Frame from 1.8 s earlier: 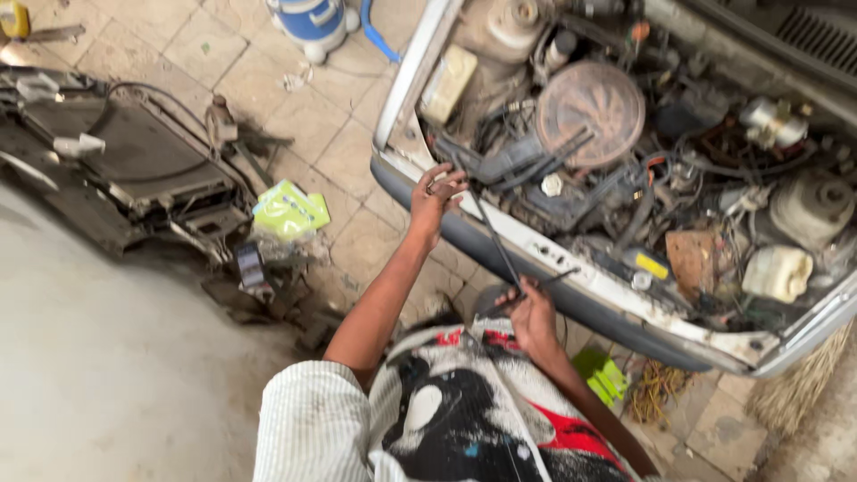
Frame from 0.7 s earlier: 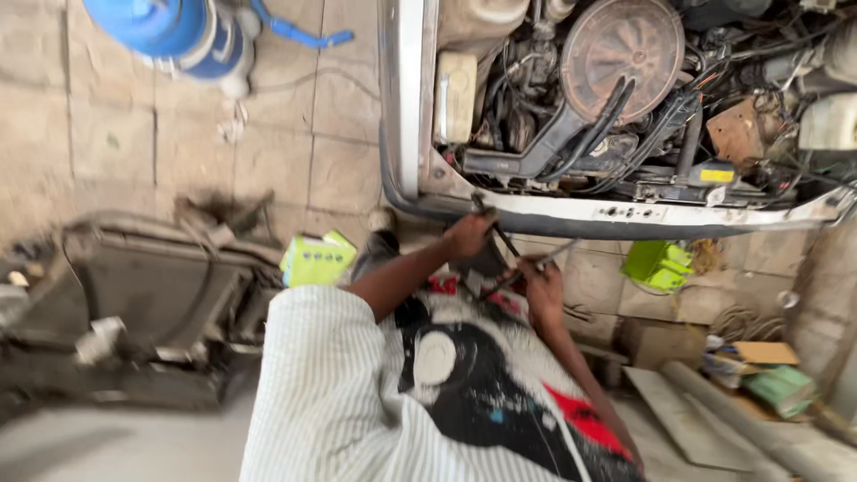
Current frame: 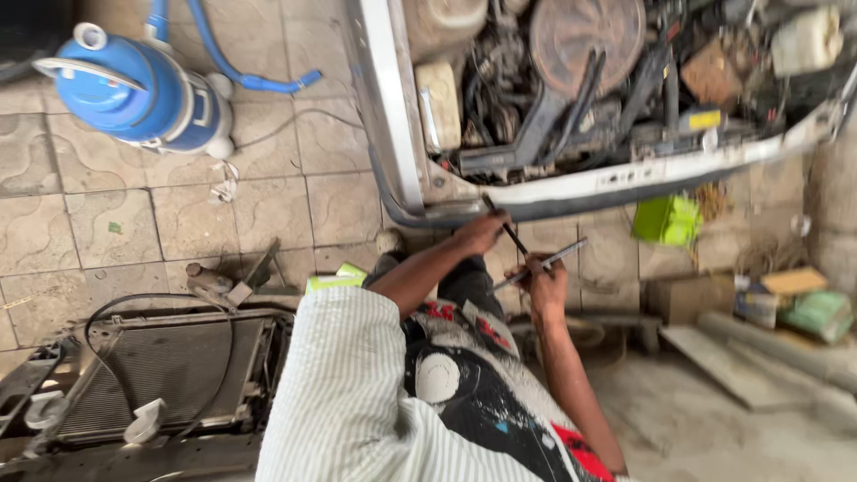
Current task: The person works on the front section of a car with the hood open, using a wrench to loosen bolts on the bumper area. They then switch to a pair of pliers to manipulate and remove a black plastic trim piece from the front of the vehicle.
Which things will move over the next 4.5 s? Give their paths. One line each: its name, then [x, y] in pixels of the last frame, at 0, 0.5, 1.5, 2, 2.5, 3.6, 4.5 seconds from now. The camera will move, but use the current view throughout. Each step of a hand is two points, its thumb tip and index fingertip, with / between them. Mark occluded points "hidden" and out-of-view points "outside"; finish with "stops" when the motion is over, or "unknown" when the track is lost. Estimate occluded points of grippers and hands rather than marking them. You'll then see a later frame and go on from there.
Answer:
black T-handle socket wrench: [518, 244] [534, 218] [540, 212] [541, 220] [530, 219] [529, 221] [529, 211]
left hand: [507, 228]/[511, 222] [527, 220]/[529, 212] [545, 220]/[546, 210] [546, 230]/[549, 218] [532, 221]/[538, 215] stops
right hand: [531, 256]/[531, 254] [542, 233]/[552, 217] [559, 222]/[586, 211] [563, 232]/[575, 217] [559, 228]/[574, 213] [556, 232]/[574, 218] [548, 225]/[548, 211]

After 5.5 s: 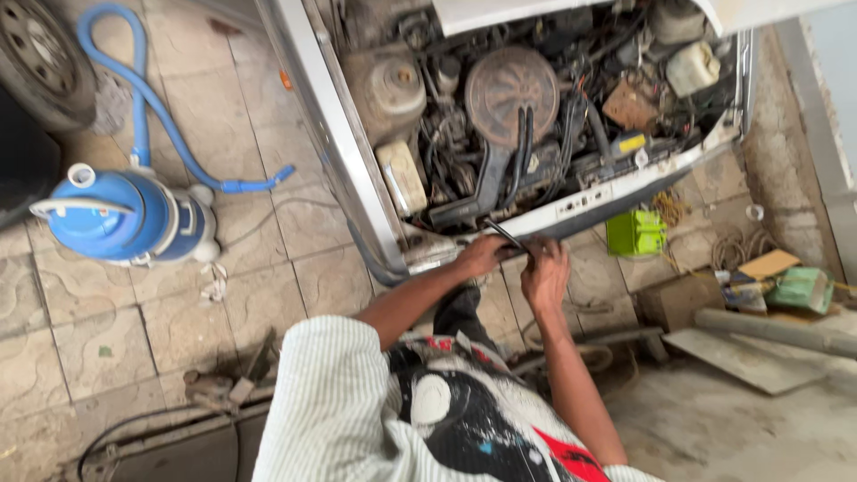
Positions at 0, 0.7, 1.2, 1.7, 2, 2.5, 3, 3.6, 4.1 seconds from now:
black T-handle socket wrench: [501, 242] [507, 251] [511, 254] [464, 247] [445, 196] [417, 168] [400, 189] [411, 190] [406, 178]
left hand: [514, 253]/[518, 243] [511, 257]/[510, 251] [513, 262]/[515, 258] [470, 266]/[475, 251] [453, 215]/[449, 193] [423, 182]/[414, 162] [394, 192]/[400, 182] [393, 180]/[404, 175] [385, 170]/[401, 166]
right hand: [532, 258]/[526, 241] [532, 257]/[533, 237] [518, 262]/[523, 257] [471, 264]/[472, 266] [456, 215]/[457, 222] [424, 178]/[421, 184] [394, 193]/[402, 185] [411, 199]/[443, 173] [400, 182]/[426, 175]

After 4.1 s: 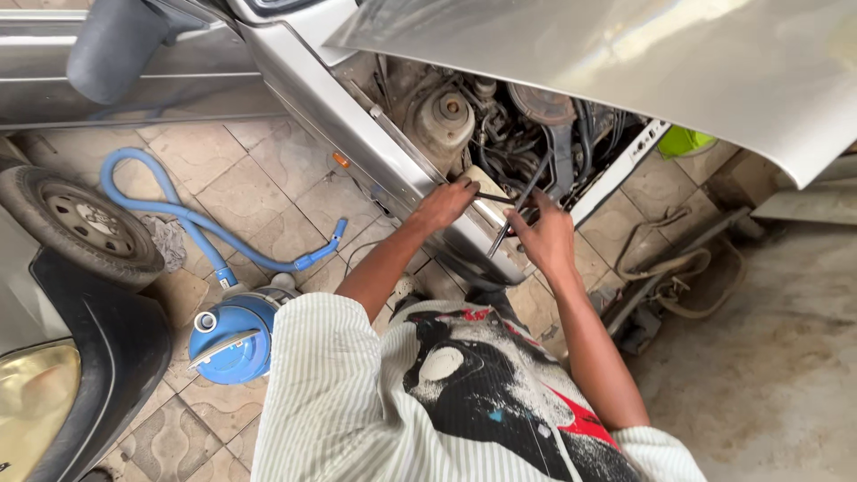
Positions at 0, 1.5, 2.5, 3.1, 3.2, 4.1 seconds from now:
black T-handle socket wrench: [498, 199] [499, 197] [493, 199] [490, 196] [491, 197] [597, 317]
left hand: [464, 197]/[474, 186] [490, 203]/[487, 198] [480, 200]/[479, 197] [481, 199]/[477, 194] [480, 198]/[476, 193] [573, 314]/[566, 310]
right hand: [513, 213]/[529, 193] [513, 210]/[528, 189] [509, 212]/[527, 179] [501, 207]/[521, 176] [505, 206]/[506, 182] [620, 321]/[619, 315]

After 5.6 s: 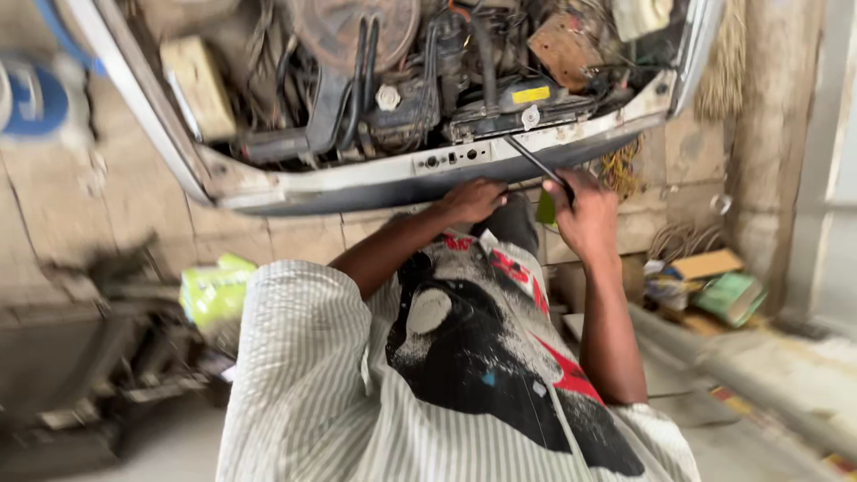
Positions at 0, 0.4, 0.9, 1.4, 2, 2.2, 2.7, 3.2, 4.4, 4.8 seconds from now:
black T-handle socket wrench: [525, 179] [535, 144] [549, 165] [530, 125] [516, 131] [512, 144] [495, 152] [510, 159] [513, 152] [515, 159]
left hand: [506, 201]/[503, 193] [524, 155]/[519, 142] [535, 162]/[531, 137] [520, 120]/[516, 96] [505, 120]/[514, 101] [514, 121]/[515, 110] [513, 141]/[515, 131] [518, 168]/[536, 142] [509, 120]/[526, 151] [517, 133]/[533, 159]
right hand: [547, 184]/[557, 171] [563, 158]/[565, 140] [582, 188]/[574, 177] [542, 139]/[534, 135] [535, 124]/[525, 95] [516, 130]/[558, 77] [517, 159]/[525, 127] [524, 159]/[523, 137] [520, 158]/[532, 136] [531, 183]/[532, 164]

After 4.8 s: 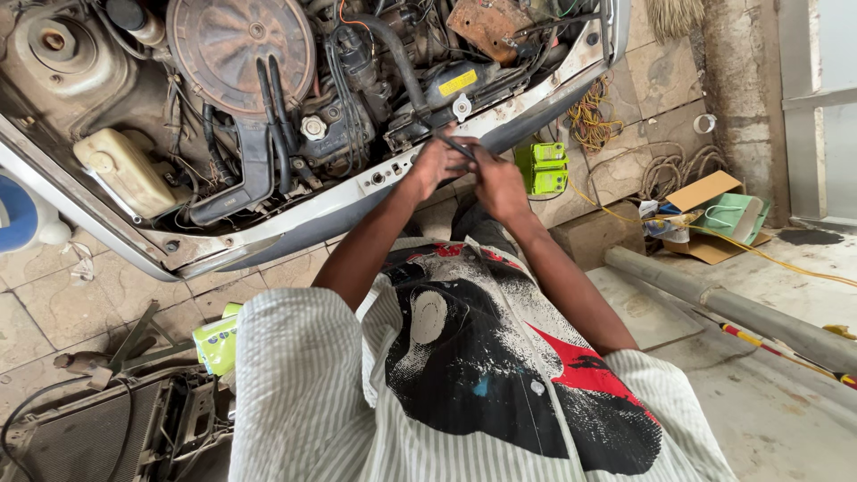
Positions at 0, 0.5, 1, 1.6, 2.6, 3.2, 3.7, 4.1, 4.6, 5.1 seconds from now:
black T-handle socket wrench: [458, 150] [557, 170] [591, 118] [581, 113] [590, 122] [567, 71] [547, 88] [558, 98] [550, 98] [519, 78]
left hand: [452, 123]/[478, 143] [560, 159]/[571, 165] [617, 99]/[612, 89] [593, 100]/[585, 94] [583, 112]/[584, 96] [517, 147]/[516, 134] [451, 257]/[449, 248] [441, 278]/[438, 271] [433, 274]/[431, 267] [441, 297]/[439, 291]
right hand: [480, 171]/[475, 151] [563, 183]/[564, 177] [624, 145]/[620, 144] [614, 136]/[607, 129] [638, 160]/[632, 156] [580, 135]/[578, 134] [560, 106]/[555, 110] [578, 120]/[574, 123] [557, 95]/[549, 94] [517, 96]/[515, 78]

